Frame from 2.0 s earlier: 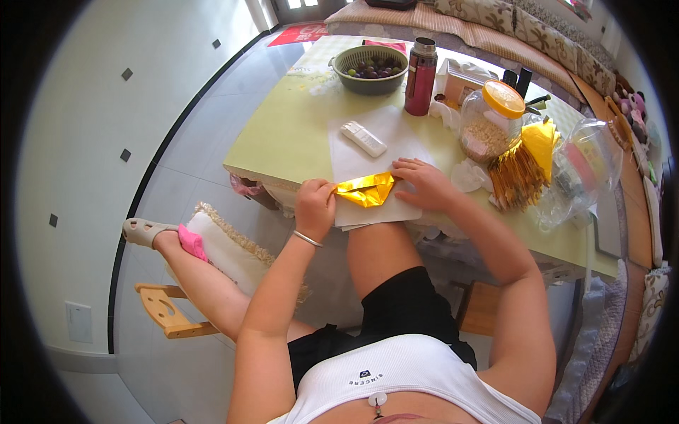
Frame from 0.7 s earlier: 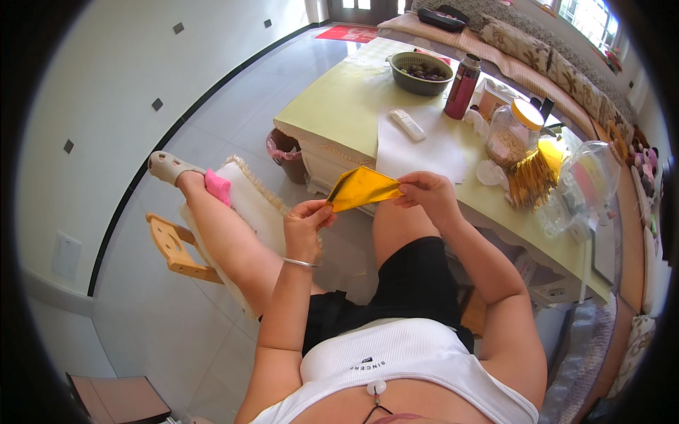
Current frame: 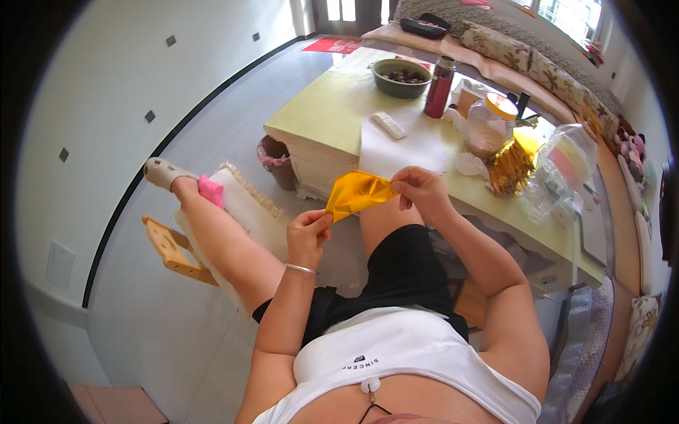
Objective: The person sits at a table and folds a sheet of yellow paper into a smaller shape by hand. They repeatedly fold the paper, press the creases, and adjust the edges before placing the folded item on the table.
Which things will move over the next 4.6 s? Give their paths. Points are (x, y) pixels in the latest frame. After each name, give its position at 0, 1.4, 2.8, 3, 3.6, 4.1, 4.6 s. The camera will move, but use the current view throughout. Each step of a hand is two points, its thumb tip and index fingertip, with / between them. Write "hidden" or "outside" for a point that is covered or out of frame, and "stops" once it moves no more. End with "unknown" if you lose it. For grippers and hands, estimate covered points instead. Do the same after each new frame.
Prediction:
gold foil paper sheet: (358, 193) (524, 134) stops
gold foil paper sheet: (403, 151) (403, 151) (401, 132) (400, 129) (401, 133) (397, 136) (396, 135)
left hand: (327, 215)/(324, 211) (348, 208)/(349, 203) (360, 173)/(365, 168) (362, 171)/(365, 166) (365, 156)/(360, 144) (362, 146)/(353, 137) (364, 151)/(356, 137)
right hand: (393, 183)/(391, 183) (531, 107)/(531, 107) (405, 137)/(402, 131) (422, 156)/(418, 152) (424, 151)/(426, 153) (417, 144)/(423, 142) (420, 147)/(424, 134)

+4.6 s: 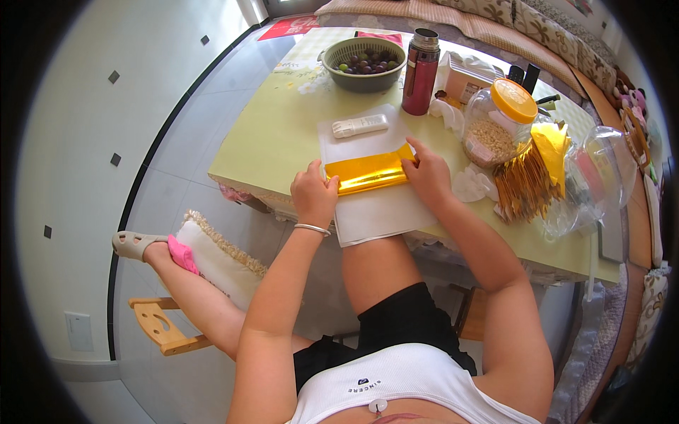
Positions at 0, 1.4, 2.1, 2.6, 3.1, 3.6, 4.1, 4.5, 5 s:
gold foil paper sheet: (368, 172) (370, 171) (372, 172) (371, 170) (371, 171) (371, 170) (372, 175) (377, 181) (377, 184)
left hand: (334, 179)/(320, 163) (379, 224)/(373, 180) (357, 229)/(340, 186) (329, 170)/(321, 162) (328, 171)/(325, 163) (327, 168)/(328, 165) (332, 175)/(330, 179) (338, 189)/(331, 192) (338, 190)/(330, 191)
right hand: (406, 162)/(410, 141) (408, 164)/(411, 142) (409, 215)/(413, 173) (412, 165)/(414, 147) (411, 167)/(416, 146) (412, 156)/(409, 155) (416, 160)/(416, 165) (421, 173)/(421, 177) (420, 178)/(423, 180)

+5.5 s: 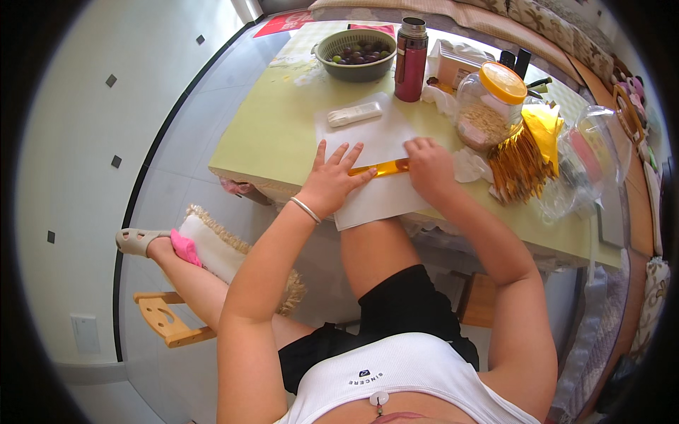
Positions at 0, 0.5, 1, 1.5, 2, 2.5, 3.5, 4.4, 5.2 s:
gold foil paper sheet: (378, 169) (370, 171) (371, 171) (366, 170) (376, 167) (373, 144) (369, 174) (374, 175) (374, 161)
left hand: (350, 179)/(374, 171) (351, 182)/(351, 159) (365, 211)/(337, 175) (332, 176)/(331, 175) (351, 180)/(344, 176) (357, 150)/(357, 154) (364, 205)/(364, 177) (347, 197)/(349, 195) (349, 156)/(334, 155)
right hand: (409, 163)/(410, 149) (379, 208)/(380, 166) (403, 198)/(407, 160) (407, 171)/(405, 167) (402, 168)/(403, 167) (398, 148)/(402, 123) (411, 212)/(399, 190) (414, 182)/(414, 182) (403, 152)/(411, 151)

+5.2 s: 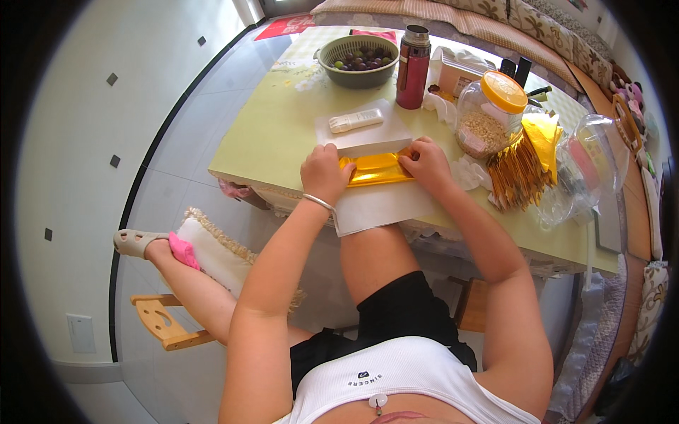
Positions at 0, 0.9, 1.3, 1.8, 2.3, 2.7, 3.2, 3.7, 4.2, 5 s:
gold foil paper sheet: (373, 167) (373, 165) (369, 162) (372, 167) (369, 162) (364, 159) (365, 156) (366, 157) (365, 168) (364, 178)
left hand: (349, 163)/(334, 161) (387, 204)/(373, 166) (376, 207)/(370, 168) (356, 204)/(337, 162) (376, 196)/(373, 186) (379, 178)/(370, 179) (376, 176)/(368, 181) (374, 174)/(364, 177) (328, 191)/(338, 180) (342, 207)/(346, 196)
right hand: (402, 159)/(411, 158) (403, 157)/(411, 154) (360, 208)/(364, 165) (404, 202)/(405, 172) (404, 188)/(404, 185) (390, 165)/(395, 161) (383, 205)/(384, 166) (381, 205)/(384, 165) (390, 218)/(374, 189) (375, 204)/(379, 194)

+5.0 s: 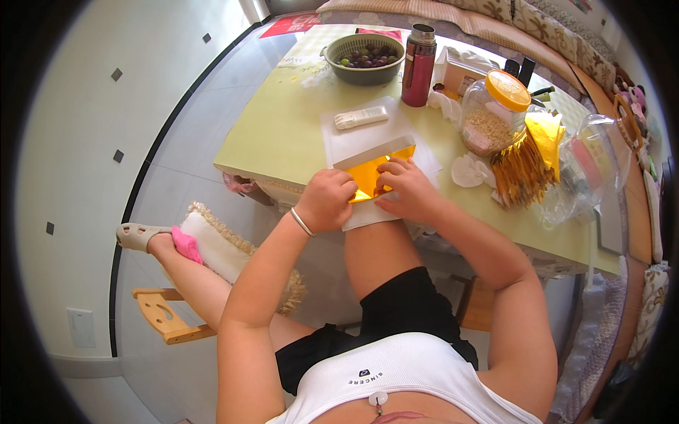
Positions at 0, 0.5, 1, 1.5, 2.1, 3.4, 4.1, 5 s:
gold foil paper sheet: (370, 173) (371, 168) (371, 166) (369, 167) (376, 171) (380, 174) (379, 195) (329, 222)
left hand: (347, 201)/(351, 191) (349, 171)/(344, 153) (352, 170)/(347, 149) (354, 175)/(357, 167) (357, 168)/(354, 141) (381, 220)/(383, 180) (345, 199)/(351, 180) (287, 244)/(288, 241)
right hand: (380, 199)/(385, 189) (379, 182)/(385, 182) (380, 183)/(372, 164) (380, 182)/(371, 164) (395, 163)/(375, 132) (401, 180)/(394, 151) (409, 201)/(398, 174) (376, 222)/(375, 218)

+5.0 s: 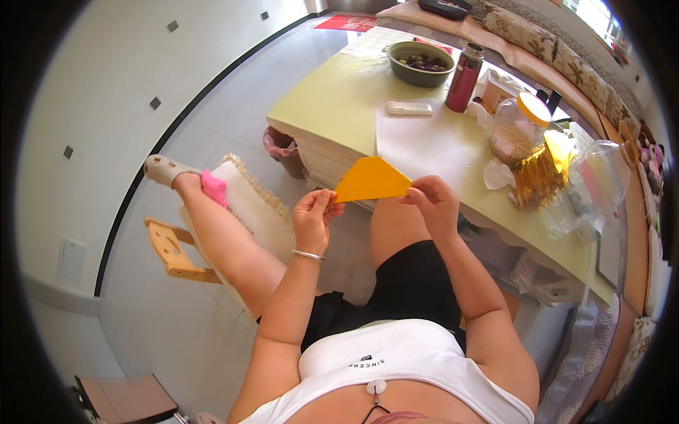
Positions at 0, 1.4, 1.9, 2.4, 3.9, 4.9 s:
gold foil paper sheet: (371, 180) (338, 228) (415, 190) (560, 136) (560, 145) (560, 145)
left hand: (328, 194)/(329, 192) (301, 249)/(298, 244) (385, 227)/(378, 209) (387, 225)/(389, 221) (389, 160)/(386, 162) (384, 139)/(382, 144)
right hand: (412, 188)/(412, 184) (381, 226)/(379, 224) (465, 183)/(464, 178) (588, 118)/(588, 119) (440, 186)/(439, 166) (444, 153)/(453, 160)

